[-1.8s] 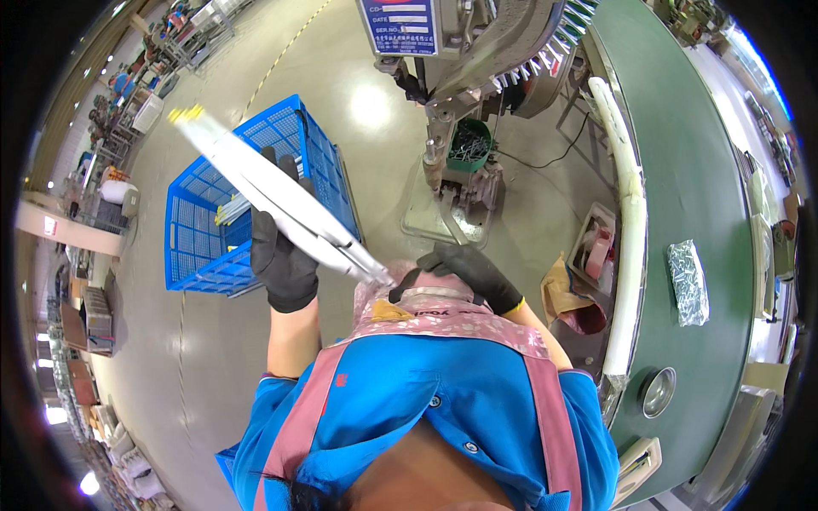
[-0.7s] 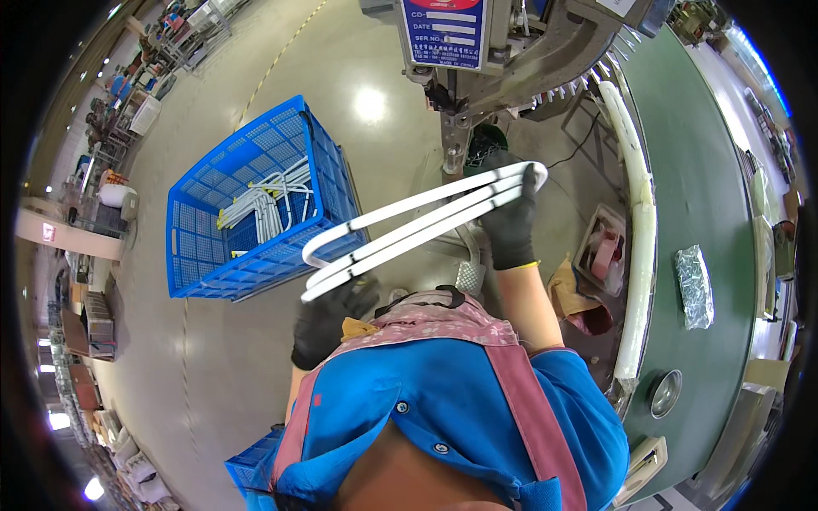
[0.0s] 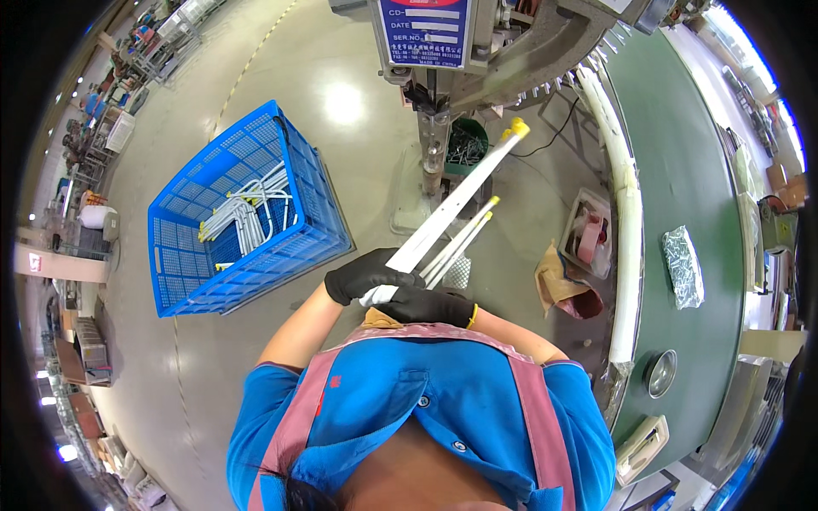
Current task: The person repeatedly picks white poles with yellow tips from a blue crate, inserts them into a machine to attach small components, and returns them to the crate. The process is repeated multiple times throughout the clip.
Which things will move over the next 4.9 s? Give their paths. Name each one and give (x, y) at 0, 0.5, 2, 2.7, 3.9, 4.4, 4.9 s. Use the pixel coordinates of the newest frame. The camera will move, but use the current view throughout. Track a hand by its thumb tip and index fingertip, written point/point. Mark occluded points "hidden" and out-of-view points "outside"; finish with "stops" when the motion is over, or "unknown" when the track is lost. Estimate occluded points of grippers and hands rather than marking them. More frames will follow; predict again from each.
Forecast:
bundle of white U-shaped poles with yellow tips: (435, 240) (404, 244) (389, 254) (391, 248) (388, 244) (384, 246) (383, 254)
left hand: (410, 282)/(422, 266) (370, 303)/(377, 283) (351, 317)/(359, 292) (358, 307)/(366, 298) (361, 321)/(366, 309) (361, 330)/(365, 314) (363, 341)/(369, 322)
right hand: (375, 310)/(362, 304) (476, 154)/(478, 143) (417, 133)/(417, 135) (456, 160)/(456, 155) (439, 137)/(438, 130) (425, 140)/(430, 133) (442, 184)/(448, 175)

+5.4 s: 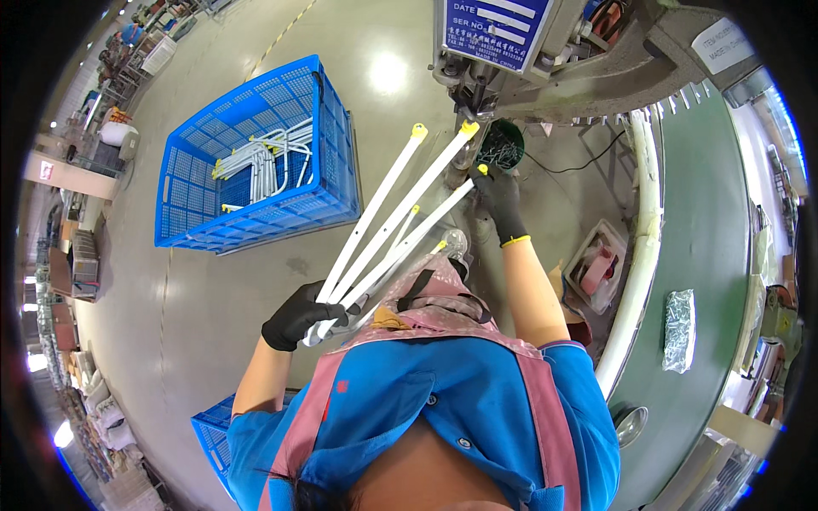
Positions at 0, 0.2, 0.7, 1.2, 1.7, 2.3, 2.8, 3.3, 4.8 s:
bundle of white U-shaped poles with yellow tips: (386, 235) (388, 236) (375, 229) (373, 234) (367, 232) (382, 239) (319, 217) (285, 219) (387, 477)
left hand: (345, 311)/(352, 292) (347, 315)/(354, 296) (348, 314)/(353, 292) (338, 311)/(345, 298) (334, 316)/(343, 300) (351, 315)/(361, 298) (310, 288)/(318, 258) (247, 303)/(240, 273) outside
right hand: (473, 171)/(478, 168) (473, 142)/(478, 132) (458, 131)/(462, 125) (463, 129)/(466, 127) (458, 139)/(466, 135) (479, 188)/(478, 191) (453, 223)/(448, 222) (377, 256)/(375, 258) (334, 486)/(334, 479)

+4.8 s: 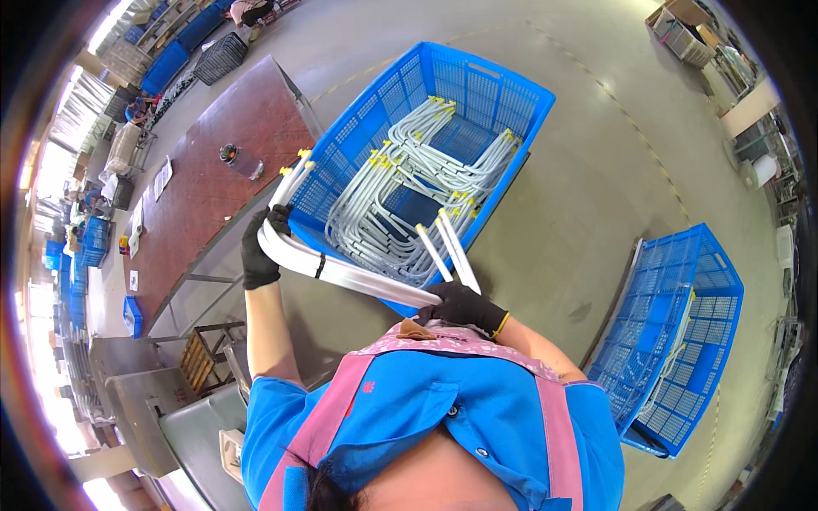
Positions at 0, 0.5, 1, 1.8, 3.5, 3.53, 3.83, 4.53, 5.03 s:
bundle of white U-shaped poles with yellow tips: (358, 278) (387, 239) (387, 239) (387, 239) hidden hidden hidden hidden hidden
left hand: (260, 211)/(280, 203) (298, 225)/(297, 220) (416, 317)/(414, 310) (453, 300)/(447, 303) (590, 283)/(586, 283) (594, 286)/(591, 285) (651, 334)/(650, 334) (624, 338)/(631, 324) (611, 360)/(613, 351)
right hand: (421, 316)/(424, 304) (412, 310)/(418, 294) (522, 362)/(524, 365) (587, 305)/(584, 309) (589, 426)/(582, 425) (590, 426)/(583, 425) (602, 439)/(594, 445) (625, 447)/(617, 456) (627, 449)/(619, 457)

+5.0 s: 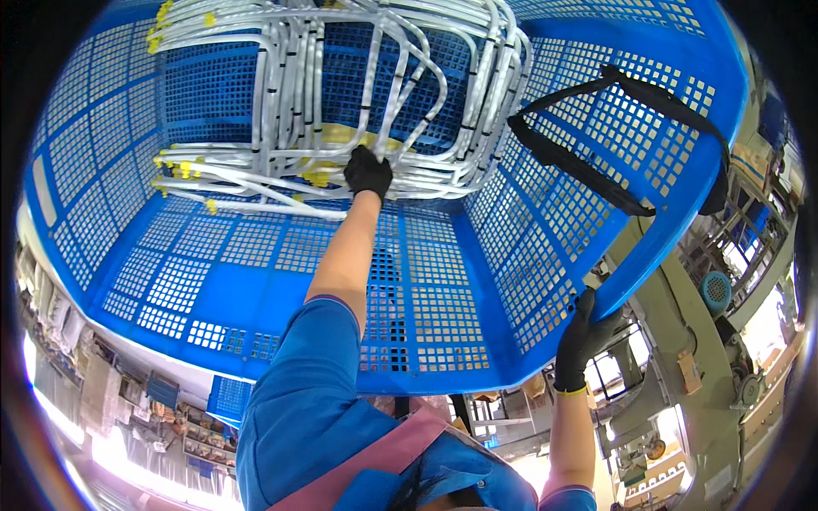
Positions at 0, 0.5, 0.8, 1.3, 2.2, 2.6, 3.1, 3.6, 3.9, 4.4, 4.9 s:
bundle of white U-shaped poles with yellow tips: (390, 128) (397, 142) (407, 243) hidden outside outside outside outside outside outside outside
left hand: (382, 158)/(365, 150) (376, 183)/(370, 161) (390, 245)/(387, 203) outside outside (417, 499)/(422, 487) outside/(480, 502) (475, 506)/(480, 490) (487, 492)/(494, 480) (501, 496)/(510, 484) (506, 496)/(509, 481)
right hand: (590, 291)/(601, 296) (588, 294)/(598, 294) (579, 274)/(600, 270) (566, 377)/(576, 316) outside outside (434, 480)/(425, 475) (583, 488)/(601, 482) (605, 475)/(604, 461) (615, 473)/(625, 462) (620, 469)/(628, 461)

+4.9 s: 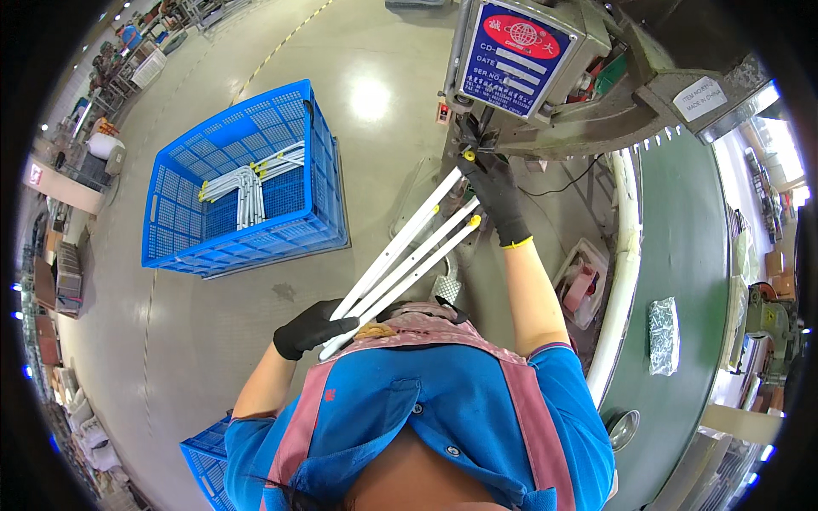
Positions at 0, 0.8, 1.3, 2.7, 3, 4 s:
bundle of white U-shaped poles with yellow tips: (406, 258) (403, 270) (403, 262) (406, 274) (400, 267) (404, 266)
left hand: (356, 323)/(362, 310) (366, 328)/(371, 321) (368, 330)/(373, 321) (374, 338)/(373, 327) stops
right hand: (463, 164)/(464, 154) (463, 182)/(469, 168) (468, 172)/(469, 164) (470, 176)/(471, 165) (466, 167)/(464, 154) (446, 157)/(445, 150)

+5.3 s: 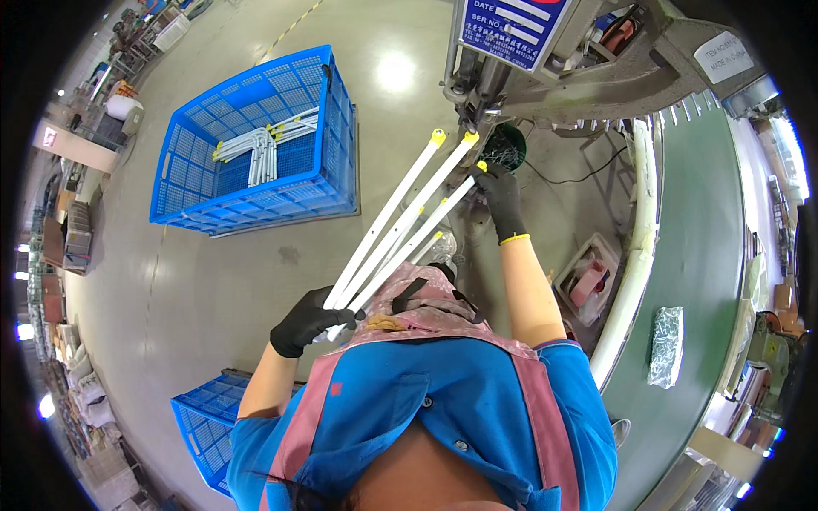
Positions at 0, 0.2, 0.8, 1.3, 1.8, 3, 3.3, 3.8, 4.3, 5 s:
bundle of white U-shaped poles with yellow tips: (389, 243) (391, 234) (375, 233) (380, 243) (385, 242) (231, 191) (271, 194) (251, 241) (317, 225) (367, 260)
left hand: (351, 317)/(358, 302) (350, 314)/(356, 298) (352, 315)/(357, 297) (353, 321)/(356, 307) (357, 317)/(360, 304) (228, 212)/(222, 118) (166, 275)/(177, 189) (172, 347)/(190, 296) (305, 262)/(316, 256) (322, 311)/(332, 294)
right hand: (474, 173)/(476, 168) (481, 156)/(484, 151) (467, 126)/(470, 119) (465, 132)/(470, 125) (468, 140)/(469, 137) (428, 275)/(371, 275) (440, 182)/(394, 179) (371, 116)/(332, 115) (273, 300)/(271, 307) (459, 163)/(462, 154)

